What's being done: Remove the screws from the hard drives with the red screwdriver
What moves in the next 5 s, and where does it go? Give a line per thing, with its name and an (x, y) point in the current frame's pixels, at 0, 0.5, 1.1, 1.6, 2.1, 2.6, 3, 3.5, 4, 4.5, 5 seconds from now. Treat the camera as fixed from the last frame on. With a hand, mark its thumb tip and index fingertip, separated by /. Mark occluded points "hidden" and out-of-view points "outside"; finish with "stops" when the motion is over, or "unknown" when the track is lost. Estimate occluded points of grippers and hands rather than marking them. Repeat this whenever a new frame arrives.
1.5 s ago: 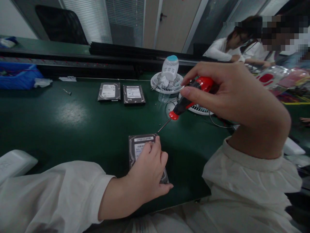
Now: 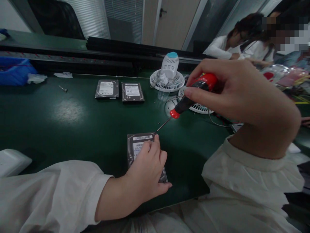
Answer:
right hand: (187, 93)/(189, 87) (186, 94)/(188, 83) (181, 87)/(186, 86) (186, 94)/(182, 85) (182, 94)/(184, 82) (182, 94)/(186, 85) (184, 94)/(183, 83) (186, 95)/(182, 83) (181, 92)/(178, 83) (182, 89)/(180, 84) (185, 93)/(183, 84)

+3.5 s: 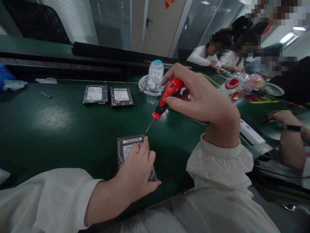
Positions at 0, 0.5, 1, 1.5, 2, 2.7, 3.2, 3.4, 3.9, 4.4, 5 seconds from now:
right hand: (166, 99)/(162, 89) (161, 97)/(159, 89) (161, 94)/(161, 90) (165, 98)/(164, 89) (164, 99)/(163, 92) (163, 98)/(160, 90) (168, 104)/(162, 91) (165, 103)/(164, 93) (167, 101)/(160, 91) (164, 99)/(163, 91) (165, 99)/(162, 84)

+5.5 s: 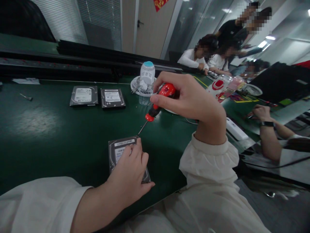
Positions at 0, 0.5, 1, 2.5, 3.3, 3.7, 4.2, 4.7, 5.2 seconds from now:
right hand: (153, 100)/(154, 94) (154, 98)/(155, 87) (158, 103)/(156, 91) (153, 100)/(151, 90) (152, 101)/(155, 95) (153, 99)/(155, 94) (157, 102)/(153, 91) (156, 102)/(154, 91) (158, 103)/(156, 93)

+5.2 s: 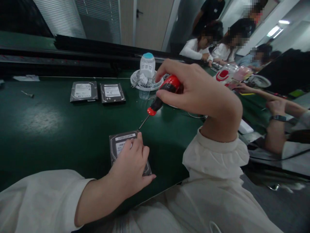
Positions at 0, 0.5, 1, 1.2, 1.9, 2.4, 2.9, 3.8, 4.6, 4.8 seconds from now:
right hand: (158, 94)/(156, 85) (160, 99)/(153, 87) (160, 98)/(155, 89) (158, 92)/(155, 85) (156, 96)/(154, 82) (150, 99)/(157, 94) (152, 98)/(153, 89) (161, 99)/(153, 87) stops

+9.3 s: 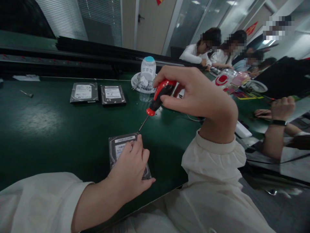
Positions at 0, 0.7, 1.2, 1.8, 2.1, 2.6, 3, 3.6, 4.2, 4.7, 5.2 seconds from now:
red and black screwdriver: (155, 104) (156, 105) (158, 105) (157, 106) (157, 106) (169, 101) (185, 113) (181, 118) (181, 119) (181, 116) (182, 116)
small metal screw: (138, 133) (138, 132) (139, 133) (138, 132) (138, 132) hidden hidden hidden (141, 119) hidden hidden
left hand: (154, 176)/(143, 152) (154, 176)/(142, 153) (154, 176)/(142, 152) (162, 188)/(141, 149) (160, 181)/(140, 148) (137, 134)/(135, 133) (137, 132)/(135, 134) (136, 126)/(133, 127) (141, 116)/(139, 116) (144, 174)/(140, 167) (140, 178)/(145, 162)
right hand: (161, 97)/(155, 92) (160, 98)/(156, 92) (162, 97)/(157, 92) (158, 97)/(158, 89) (158, 99)/(159, 92) (171, 93)/(174, 87) (191, 109)/(192, 103) (188, 110)/(186, 105) (191, 111)/(188, 108) (190, 111)/(196, 105) (191, 102)/(186, 100)

